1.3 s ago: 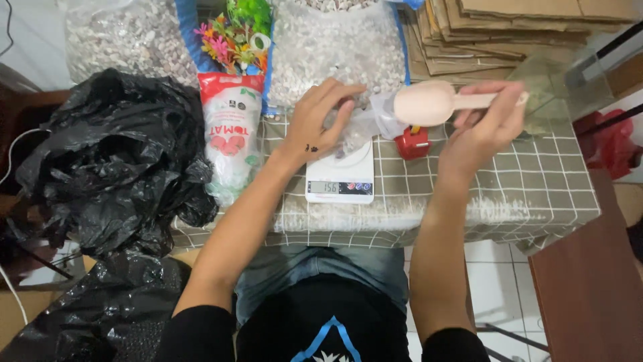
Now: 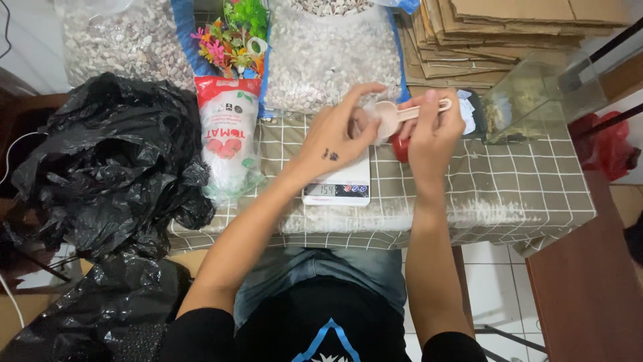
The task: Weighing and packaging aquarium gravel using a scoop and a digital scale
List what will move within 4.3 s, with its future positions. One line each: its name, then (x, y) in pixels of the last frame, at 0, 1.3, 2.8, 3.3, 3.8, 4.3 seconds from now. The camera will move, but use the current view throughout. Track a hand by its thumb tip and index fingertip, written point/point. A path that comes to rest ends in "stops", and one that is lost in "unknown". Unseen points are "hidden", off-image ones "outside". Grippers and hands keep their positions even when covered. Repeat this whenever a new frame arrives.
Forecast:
pale pink plastic scoop: (400, 116) (394, 110) (403, 106) (393, 108) (384, 110) (388, 111)
left hand: (377, 127)/(383, 93) (350, 104)/(359, 84) (377, 77)/(372, 80) (393, 80)/(397, 72) (347, 155)/(347, 104) (342, 151)/(351, 99)
right hand: (435, 91)/(419, 104) (432, 85)/(417, 97) (449, 81)/(431, 87) (428, 82)/(411, 90) (424, 83)/(404, 90) (436, 87)/(421, 95)

